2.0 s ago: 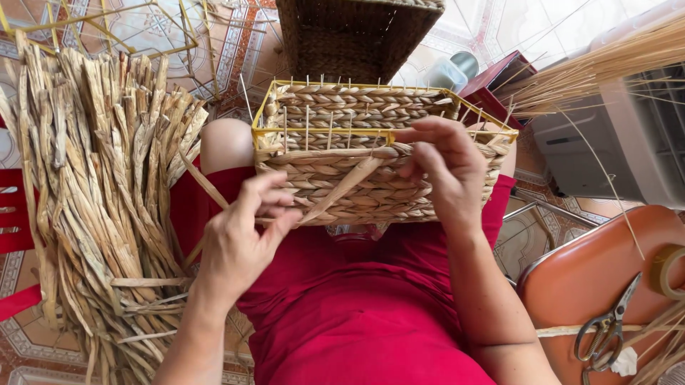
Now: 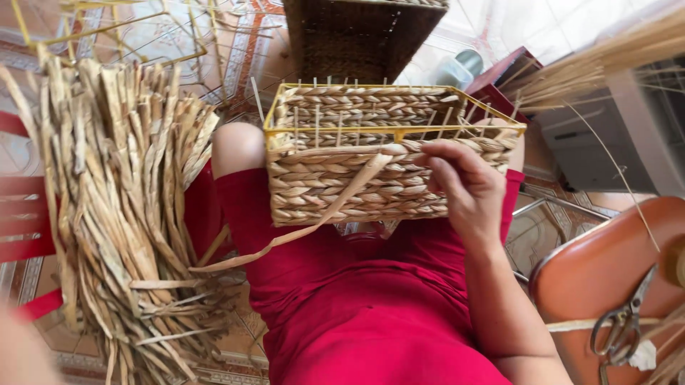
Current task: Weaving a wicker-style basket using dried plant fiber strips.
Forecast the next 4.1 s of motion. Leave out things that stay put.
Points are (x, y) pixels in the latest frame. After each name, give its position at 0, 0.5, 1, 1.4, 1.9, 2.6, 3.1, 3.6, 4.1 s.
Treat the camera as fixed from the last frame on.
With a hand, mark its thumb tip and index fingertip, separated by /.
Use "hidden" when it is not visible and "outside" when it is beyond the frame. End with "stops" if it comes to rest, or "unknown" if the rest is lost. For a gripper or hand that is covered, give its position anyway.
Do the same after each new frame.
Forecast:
shorter dried fiber strip: (326, 214) (365, 175) (371, 181) (376, 176) (350, 167) (220, 123) (201, 147) (236, 156) (232, 156)
longer dried fiber strip: (332, 152) (189, 183) (195, 195) (196, 196) (178, 196) (191, 202) (159, 201) (165, 202) (183, 144)
left hand: (103, 139)/(82, 115) (370, 149)/(366, 140) (372, 169)/(371, 152) (370, 167)/(368, 154) (328, 188)/(332, 157) (372, 158)/(368, 149) (303, 170)/(290, 148) (324, 168)/(321, 155) (343, 146)/(350, 123)
right hand: (434, 161)/(427, 147) (396, 155)/(406, 151) (399, 180)/(407, 173) (394, 145)/(395, 137) (380, 167)/(377, 144) (379, 141)/(378, 133) (366, 140)/(371, 135) (342, 174)/(342, 145) (360, 151)/(359, 132)

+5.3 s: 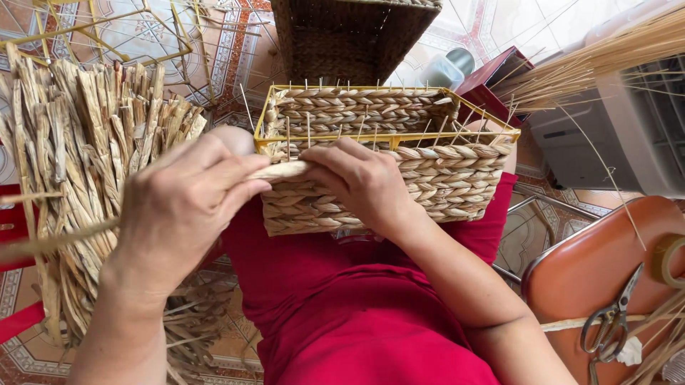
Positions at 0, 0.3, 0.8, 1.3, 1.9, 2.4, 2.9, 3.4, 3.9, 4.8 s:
shorter dried fiber strip: (273, 171) (213, 139) (179, 144) (285, 182) (190, 210) (234, 174) (285, 178) (264, 198) (252, 168) (129, 199)
longer dried fiber strip: (70, 237) (132, 167) (115, 201) (283, 166) (298, 182) (222, 157) (153, 143) (118, 143) (81, 158) (134, 262)
left hand: (270, 183)/(259, 163) (321, 191)/(299, 175) (317, 147)/(308, 138) (274, 175)/(263, 159) (288, 201)/(284, 155) (227, 174)/(199, 152) (284, 147)/(283, 150) (256, 183)/(245, 170) (242, 179)/(245, 165) (264, 153)/(274, 149)
right hand: (310, 170)/(310, 149) (320, 152)/(323, 141) (331, 146)/(329, 137) (313, 154)/(310, 149) (317, 152)/(319, 140) (293, 167)/(294, 155) (311, 154)/(309, 146) (295, 155)/(294, 149) (284, 174)/(274, 150) (312, 184)/(274, 149)

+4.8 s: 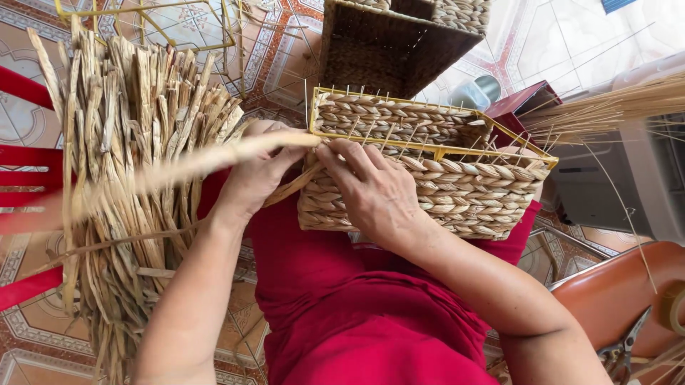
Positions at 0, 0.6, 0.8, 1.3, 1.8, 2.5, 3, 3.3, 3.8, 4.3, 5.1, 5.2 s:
partly woven basket with yellow wire frame: (424, 166) (420, 167) (426, 169) (424, 173) (423, 170) (423, 164) (422, 170) (414, 166) (422, 169) (443, 166) (446, 210) (453, 215)
shorter dried fiber strip: (177, 171) (339, 217) (397, 167) (366, 159) (331, 148) (269, 148) (149, 162) (205, 147) (286, 136) (332, 147) (470, 278) (493, 261)
longer dried fiber strip: (177, 232) (192, 242) (297, 188) (297, 188) (297, 188) (297, 188) (297, 188) (287, 179) (227, 228) (292, 203) (471, 303) (504, 283)
left hand: (307, 146)/(316, 143) (301, 132)/(307, 135) (293, 140)/(297, 133) (276, 136)/(283, 136) (259, 123)/(276, 130) (228, 125)/(236, 129) (146, 168)/(166, 154) (292, 190)/(283, 177) (303, 147)/(298, 148) (248, 84)/(253, 71) (482, 320)/(478, 245) (493, 297)/(493, 250)
right hand: (349, 182)/(322, 143) (369, 180)/(352, 162) (481, 182)/(472, 171) (488, 187)/(480, 185) (484, 189)/(476, 187) (482, 184)/(475, 181) (323, 146)/(316, 114) (313, 147)/(302, 125) (303, 148)/(309, 131) (386, 158)/(393, 147) (517, 249)/(531, 229) (516, 248)/(532, 230)

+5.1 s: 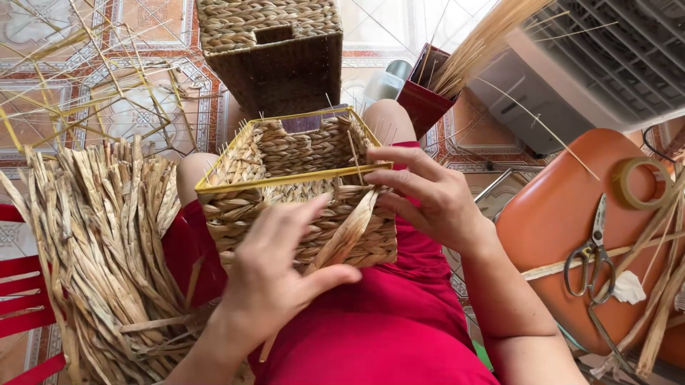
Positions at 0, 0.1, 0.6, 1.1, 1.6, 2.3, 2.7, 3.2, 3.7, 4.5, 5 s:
shorter dried fiber strip: (345, 235) (353, 213) (326, 252) (327, 265) (246, 241) (267, 240) (278, 95) (309, 247) (350, 223) (325, 174) (313, 193)
longer dried fiber strip: (326, 251) (338, 224) (305, 290) (249, 238) (235, 207) (291, 226) (354, 205) (362, 198) (378, 190) (342, 228) (317, 245)
left hand: (345, 262)/(318, 203) (359, 243)/(342, 204) (368, 188)/(366, 167) (333, 226)/(304, 164) (219, 217)/(235, 184) (273, 175)/(285, 176) (345, 235)/(335, 214) (359, 206)/(358, 185) (371, 203)/(363, 180) (330, 203)/(312, 186) (300, 210)/(290, 205)
right hand: (378, 197)/(371, 176) (378, 197)/(373, 177) (383, 174)/(383, 166) (372, 177)/(369, 166) (380, 171)/(387, 165) (362, 192)/(359, 172) (366, 191)/(368, 177) (400, 151)/(390, 136) (369, 176)/(359, 178) (340, 166)/(328, 166) (364, 160)/(343, 139)

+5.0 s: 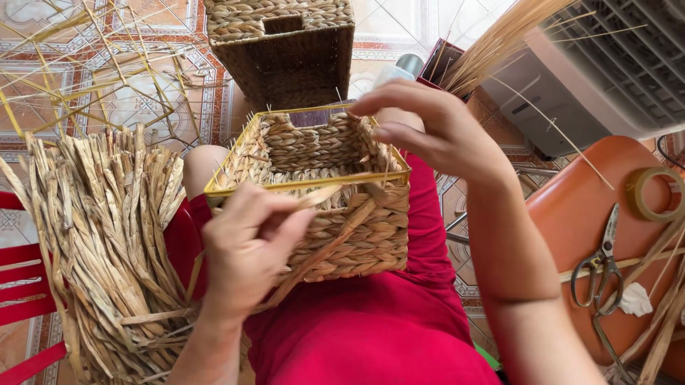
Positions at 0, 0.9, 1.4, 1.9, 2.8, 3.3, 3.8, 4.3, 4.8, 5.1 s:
shorter dried fiber strip: (318, 197) (430, 238) (444, 179) (443, 209) (430, 297) (373, 308) (366, 308) (350, 301) stops
longer dried fiber strip: (321, 251) (343, 222) (355, 206) (229, 257) (240, 255) (357, 116) (370, 98) (385, 81) (393, 82) (396, 86)
left hand: (305, 214)/(294, 209) (405, 249)/(406, 235) (351, 216)/(336, 210) (339, 190)/(336, 184) (349, 220)/(368, 183) (374, 216)/(364, 196) (372, 212)/(371, 188) (368, 213)/(373, 196) (370, 215)/(374, 201) (371, 213)/(361, 203)
right hand: (372, 165)/(351, 141) (383, 215)/(384, 184) (432, 184)/(416, 178) (443, 219)/(438, 204) (367, 198)/(333, 196) (384, 86)/(395, 85) unknown

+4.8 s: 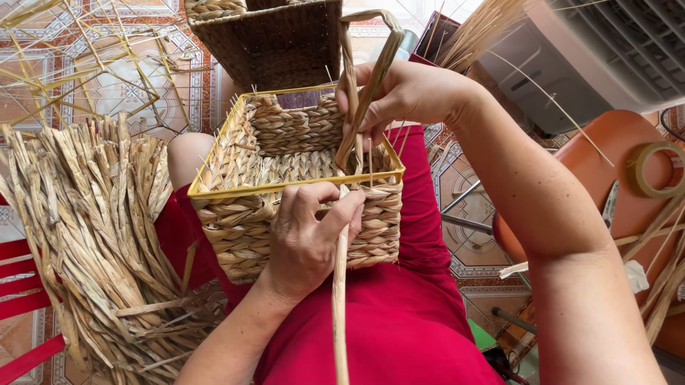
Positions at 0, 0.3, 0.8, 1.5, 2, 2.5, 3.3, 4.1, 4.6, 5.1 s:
partly woven basket with yellow wire frame: (299, 183) (299, 184) (294, 183) (292, 186) (291, 187) (287, 193) (303, 190) (292, 189) stops
shorter dried fiber strip: (339, 294) (335, 295) (321, 302) (315, 294) (320, 284) (436, 241) (408, 189) (443, 181) (420, 211) (402, 208)
longer dried fiber strip: (380, 64) (383, 68) (333, 128) (357, 156) (486, 217) (495, 289) (477, 309) (547, 176) (424, 308) (440, 308)
left hand: (358, 206)/(360, 191) (358, 203)/(345, 194) (357, 197)/(353, 182) (345, 197)/(334, 189) (338, 196)/(334, 180) (343, 200)/(351, 188) (377, 188)/(385, 177) (385, 210)/(385, 179) (367, 217)/(384, 213) (362, 224)/(381, 217)
right hand: (357, 122)/(347, 112) (350, 126)/(339, 117) (383, 137)/(361, 109) outside/(430, 61) (369, 112)/(348, 118) (421, 176)/(400, 152) (429, 192)/(431, 180) (662, 163)/(655, 149) (464, 208)/(465, 195) (413, 207)/(419, 192)

